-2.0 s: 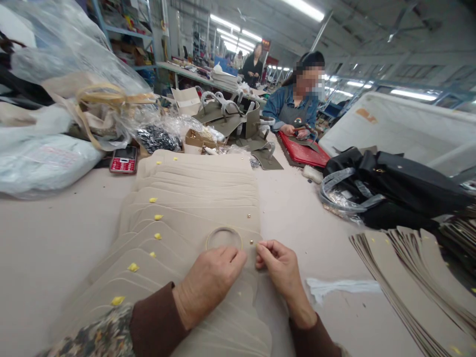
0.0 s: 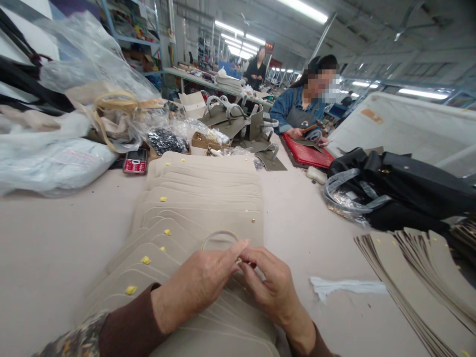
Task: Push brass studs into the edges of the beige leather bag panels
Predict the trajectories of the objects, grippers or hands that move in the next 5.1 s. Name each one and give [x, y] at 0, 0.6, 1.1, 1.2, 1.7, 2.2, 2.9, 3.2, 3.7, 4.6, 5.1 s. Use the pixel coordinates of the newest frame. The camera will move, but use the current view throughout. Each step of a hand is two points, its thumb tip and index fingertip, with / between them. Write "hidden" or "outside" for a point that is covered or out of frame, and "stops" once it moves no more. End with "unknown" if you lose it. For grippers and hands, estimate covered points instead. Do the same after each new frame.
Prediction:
roll of yellow tape: [221, 245] [229, 242] [213, 234] [212, 239] [213, 239] [215, 237] [226, 243] [225, 242] [222, 236] [206, 214] [221, 227]
left hand: [234, 267]/[249, 244] [242, 262]/[245, 275] [225, 252]/[228, 256] [224, 256]/[228, 260] [224, 256]/[227, 260] [225, 254]/[228, 261] [239, 260]/[248, 247] [236, 253]/[237, 264] [233, 257]/[233, 260] [220, 229]/[223, 233] [230, 240]/[241, 233]
right hand: [248, 265]/[238, 264] [253, 256]/[251, 263] [257, 247]/[257, 254] [255, 248]/[255, 255] [256, 250]/[258, 244] [252, 251]/[249, 256] [250, 259]/[241, 263] [251, 256]/[246, 262] [253, 238]/[252, 245] [252, 238]/[249, 243] [252, 250]/[247, 248]

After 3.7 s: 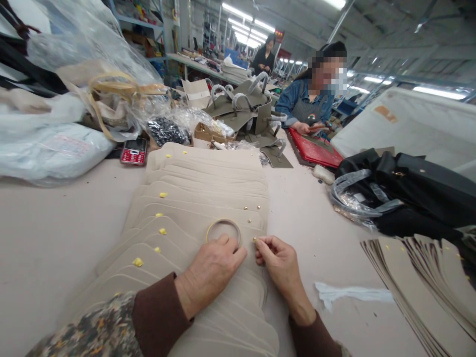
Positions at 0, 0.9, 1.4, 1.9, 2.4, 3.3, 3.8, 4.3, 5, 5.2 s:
roll of yellow tape: [224, 236] [208, 211] [224, 227] [225, 240] [216, 226] [210, 229] [211, 230] [223, 233] [221, 242] [227, 239]
left hand: [235, 258]/[235, 262] [223, 229]/[226, 233] [234, 242]/[245, 235] [238, 260]/[242, 259] [230, 245]/[230, 252] [220, 247]/[225, 254] [221, 248]/[225, 256] [229, 252]/[239, 253] [231, 257]/[232, 266] [237, 256]/[238, 269]
right hand: [257, 240]/[255, 246] [256, 240]/[252, 244] [256, 254]/[251, 251] [253, 260]/[245, 266] [257, 245]/[256, 249] [250, 250]/[250, 244] [250, 250]/[245, 254] [249, 258]/[247, 258] [250, 260]/[243, 266] [248, 250]/[248, 257]

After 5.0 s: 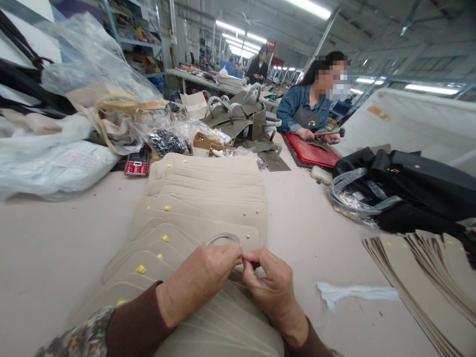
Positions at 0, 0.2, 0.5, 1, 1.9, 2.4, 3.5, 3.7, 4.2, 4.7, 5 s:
roll of yellow tape: [222, 246] [227, 242] [219, 236] [219, 238] [203, 213] [203, 214] [203, 214] [204, 214] [211, 224] [206, 223] [218, 239]
left hand: [233, 260]/[234, 268] [237, 258]/[239, 271] [232, 256]/[234, 260] [229, 258]/[232, 261] [215, 228]/[219, 232] [215, 229]/[219, 233] [216, 229]/[218, 232] [216, 229]/[218, 232] [221, 242]/[224, 246] [213, 243]/[221, 243] [230, 253]/[242, 229]
right hand: [251, 261]/[244, 268] [249, 252]/[249, 259] [253, 239]/[251, 243] [249, 238]/[248, 237] [258, 235]/[256, 229] [249, 238]/[243, 240] [259, 239]/[253, 230] [256, 249]/[251, 242] [256, 246]/[258, 234] [259, 225]/[260, 217] [249, 251]/[243, 245]

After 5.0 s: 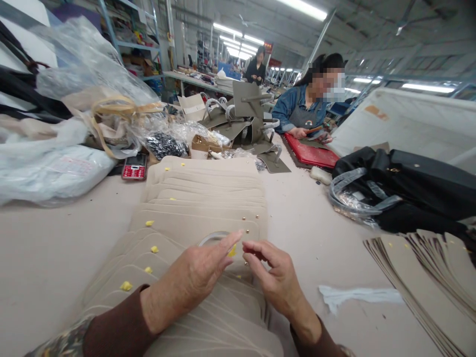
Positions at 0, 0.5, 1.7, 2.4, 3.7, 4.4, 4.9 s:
roll of yellow tape: [217, 245] [221, 249] [217, 253] [218, 254] [220, 245] [212, 223] [210, 222]
left hand: [230, 260]/[242, 234] [231, 266]/[234, 268] [228, 275]/[232, 282] [229, 274]/[232, 282] [232, 259]/[235, 270] [227, 242]/[227, 244] [222, 237]/[226, 240]
right hand: [249, 256]/[242, 251] [248, 266]/[239, 272] [249, 270]/[247, 280] [248, 271]/[243, 276] [247, 257]/[242, 263] [249, 246]/[246, 250] [251, 249]/[248, 251]

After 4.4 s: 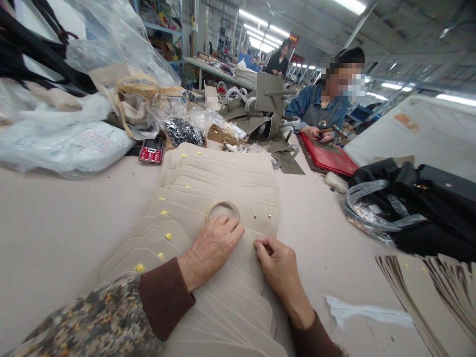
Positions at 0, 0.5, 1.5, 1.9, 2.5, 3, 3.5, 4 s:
roll of yellow tape: [223, 215] [222, 214] [230, 222] [233, 236] [237, 241] [223, 235] stops
left hand: [237, 237]/[236, 238] [233, 231]/[236, 234] [238, 241]/[244, 243] [245, 254]/[257, 239] [245, 258]/[245, 268] [232, 256]/[236, 260] stops
right hand: [259, 243]/[255, 247] [261, 247]/[256, 248] [260, 259]/[255, 258] [258, 255]/[249, 252] [259, 248]/[258, 255] [253, 254]/[251, 263] [254, 253]/[252, 247] [253, 253]/[247, 256]

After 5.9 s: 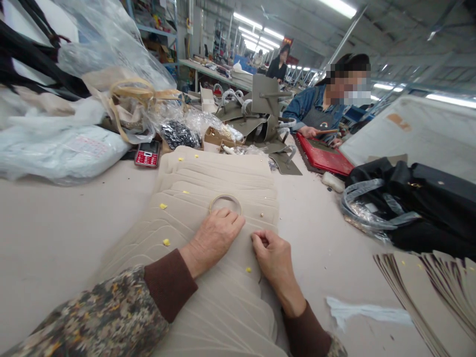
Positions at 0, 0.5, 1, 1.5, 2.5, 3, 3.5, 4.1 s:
roll of yellow tape: [225, 209] [223, 208] [224, 211] [234, 233] [234, 231] [225, 227] [223, 223] [223, 223]
left hand: [237, 227]/[237, 231] [233, 225]/[236, 228] [233, 226]/[235, 229] [246, 248]/[262, 232] [248, 251]/[247, 258] [235, 248]/[237, 253] [235, 243]/[235, 250] [234, 242]/[235, 247]
right hand: [255, 235]/[251, 240] [259, 240]/[255, 241] [269, 232]/[265, 230] [267, 247]/[262, 240] [269, 254]/[269, 259] [266, 272]/[264, 281] [271, 272]/[270, 275] [265, 263]/[260, 266]

